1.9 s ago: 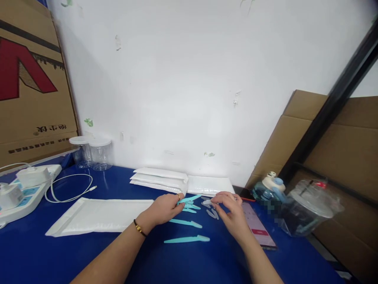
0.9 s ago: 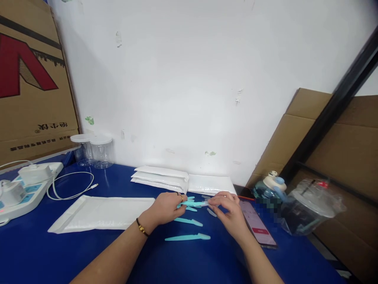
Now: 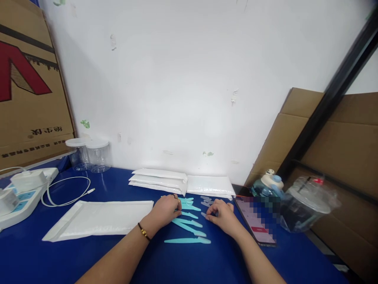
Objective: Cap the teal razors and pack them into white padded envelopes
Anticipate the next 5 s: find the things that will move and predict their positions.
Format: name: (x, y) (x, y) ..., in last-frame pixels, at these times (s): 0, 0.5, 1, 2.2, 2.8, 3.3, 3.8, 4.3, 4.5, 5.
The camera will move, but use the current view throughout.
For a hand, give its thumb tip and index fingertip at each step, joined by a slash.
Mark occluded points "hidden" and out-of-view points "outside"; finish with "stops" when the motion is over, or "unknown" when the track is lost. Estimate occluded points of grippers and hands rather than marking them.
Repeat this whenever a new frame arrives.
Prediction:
teal razor: (185, 213) (187, 214) (187, 211) (191, 222) (190, 220) (190, 220) (190, 220) hidden hidden hidden
teal razor: hidden hidden hidden hidden hidden hidden (181, 205) (184, 209) (185, 210) (189, 215)
clear razor cap: (204, 215) (203, 217) (204, 219) (200, 223) hidden hidden hidden hidden hidden hidden
clear razor cap: hidden hidden hidden hidden (214, 210) (204, 215) hidden hidden hidden hidden
clear razor cap: hidden hidden hidden hidden hidden hidden (205, 203) (201, 209) (199, 211) (196, 216)
left hand: (179, 213)/(179, 213) (182, 215)/(180, 215) (181, 211)/(180, 212) (187, 221)/(185, 222) (179, 209)/(179, 210) (181, 210)/(180, 212) (178, 206)/(177, 203) (177, 208)/(176, 209) (177, 209)/(177, 209) (184, 214)/(183, 215)
right hand: (207, 215)/(208, 217) (207, 219)/(209, 219) (208, 219)/(208, 220) (201, 225)/(204, 227) (217, 211)/(218, 215) (206, 213)/(207, 218) (210, 204)/(209, 205) (205, 208)/(205, 212) (203, 210)/(204, 214) (198, 214)/(198, 218)

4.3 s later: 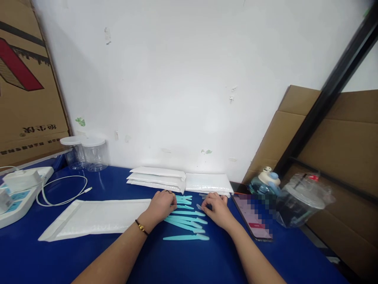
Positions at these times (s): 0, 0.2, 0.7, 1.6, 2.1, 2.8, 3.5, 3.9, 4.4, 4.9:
teal razor: hidden hidden hidden hidden hidden (178, 197) (186, 195) stops
clear razor cap: (199, 207) (197, 209) (194, 213) hidden hidden hidden hidden hidden hidden hidden
clear razor cap: hidden hidden hidden hidden hidden (215, 204) (212, 199) (207, 197) (205, 196) (202, 197)
left hand: (175, 206)/(175, 206) (175, 207)/(175, 207) (182, 212)/(181, 212) (180, 210)/(179, 211) (182, 210)/(181, 209) (174, 198)/(175, 199) (182, 197)/(180, 201) (181, 196)/(178, 200) (181, 197)/(178, 201) (182, 199)/(179, 203)
right hand: (203, 205)/(204, 209) (201, 207)/(202, 211) (196, 212)/(196, 215) (205, 210)/(207, 215) (204, 208)/(203, 211) (218, 204)/(218, 205) (215, 194)/(213, 196) (213, 196)/(212, 197) (210, 199)/(209, 201) (210, 202)/(207, 202)

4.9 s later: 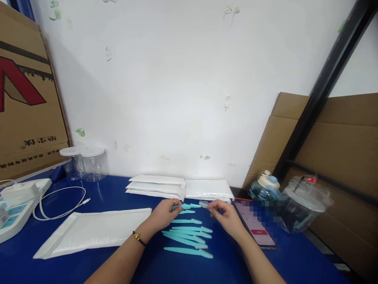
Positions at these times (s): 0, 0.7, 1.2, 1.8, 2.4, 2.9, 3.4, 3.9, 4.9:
teal razor: (187, 206) (187, 221) hidden hidden hidden hidden hidden hidden hidden
teal razor: hidden hidden (182, 215) (188, 211) (188, 220) (185, 221) (185, 221) hidden hidden
teal razor: hidden hidden hidden hidden hidden (180, 211) (184, 209) (187, 212) (188, 216)
clear razor cap: hidden (212, 207) (212, 214) (203, 210) hidden hidden hidden hidden hidden
clear razor cap: hidden hidden hidden hidden hidden (205, 209) (199, 209) (196, 213) hidden
left hand: (182, 207)/(180, 212) (183, 216)/(182, 218) (175, 214)/(175, 214) (182, 213)/(179, 215) (183, 217)/(182, 218) (173, 212)/(172, 212) (177, 210)/(176, 211) (180, 213)/(179, 213) (174, 210)/(175, 211)
right hand: (211, 209)/(208, 210) (218, 208)/(213, 207) (215, 215)/(215, 215) (207, 212)/(206, 211) (203, 218)/(202, 217) (209, 209)/(209, 212) (204, 210)/(203, 213) (201, 212)/(200, 217) (210, 214)/(209, 216)

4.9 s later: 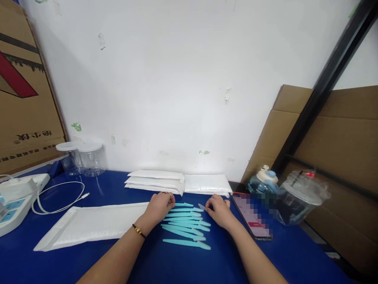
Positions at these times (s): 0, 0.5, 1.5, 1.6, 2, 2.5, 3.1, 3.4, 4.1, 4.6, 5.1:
white padded envelope: (94, 224) (94, 224) (94, 224) (94, 224) (94, 224) (94, 224) (94, 224) (94, 224) (120, 218) (167, 208) (178, 222)
bundle of teal razors: hidden hidden (187, 224) (190, 226) (192, 228) (195, 227) outside (217, 262) (233, 258) outside outside
left hand: (173, 204)/(173, 205) (175, 204)/(176, 205) (184, 238)/(185, 216) (183, 233)/(185, 219) (184, 234)/(186, 227) (203, 228)/(204, 223) outside outside (132, 217)/(133, 200) (160, 195)/(165, 195) (171, 198)/(177, 206)
right hand: (208, 208)/(207, 209) (205, 205)/(205, 208) (188, 245)/(187, 210) (190, 239)/(188, 215) (193, 238)/(188, 222) (191, 210)/(182, 209) outside/(183, 271) (213, 233)/(216, 253) (224, 233)/(219, 228) outside outside

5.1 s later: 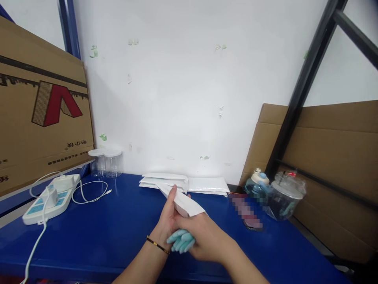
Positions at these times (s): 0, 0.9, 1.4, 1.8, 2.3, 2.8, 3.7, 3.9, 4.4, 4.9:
white padded envelope: (184, 204) (189, 195) (185, 193) (186, 192) (185, 191) (193, 196) (211, 173) (208, 182) stops
white padded envelope: (165, 177) (165, 177) (165, 177) (165, 177) (165, 177) (165, 177) (165, 177) (165, 177) (164, 178) (175, 195)
bundle of teal razors: (182, 240) (197, 185) hidden hidden hidden hidden hidden hidden hidden hidden
left hand: (179, 188)/(183, 194) (187, 187)/(192, 185) (182, 188)/(188, 185) (181, 188)/(188, 184) (181, 188)/(188, 183) (173, 197)/(176, 204) (178, 183)/(192, 191) (179, 189)/(186, 194) (175, 188)/(177, 191) (164, 182)/(163, 182)
right hand: (188, 242)/(175, 239) (186, 184)/(190, 177) (189, 195)/(189, 171) (191, 191)/(192, 175) (189, 193)/(187, 179) (205, 168)/(200, 163) (225, 174)/(223, 173) (219, 178)/(219, 178) (183, 180)/(180, 176) (205, 207)/(194, 203)

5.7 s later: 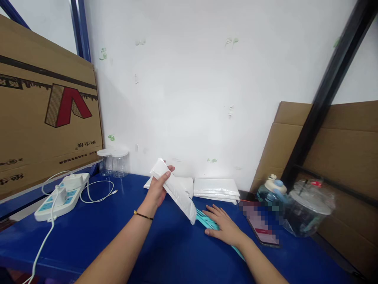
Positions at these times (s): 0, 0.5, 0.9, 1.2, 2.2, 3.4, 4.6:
white padded envelope: (174, 190) (163, 176) (130, 205) (127, 208) stops
bunch of teal razors: (209, 222) (205, 222) (202, 221) stops
teal razor: hidden hidden hidden hidden (198, 205) (188, 202) hidden
teal razor: hidden hidden hidden hidden hidden (190, 211) (197, 205)
left hand: (170, 172)/(165, 163) (168, 160)/(166, 144) (152, 227)/(166, 200) (164, 214)/(168, 193) (191, 204)/(190, 207) (183, 212)/(182, 212) (187, 204)/(184, 205)

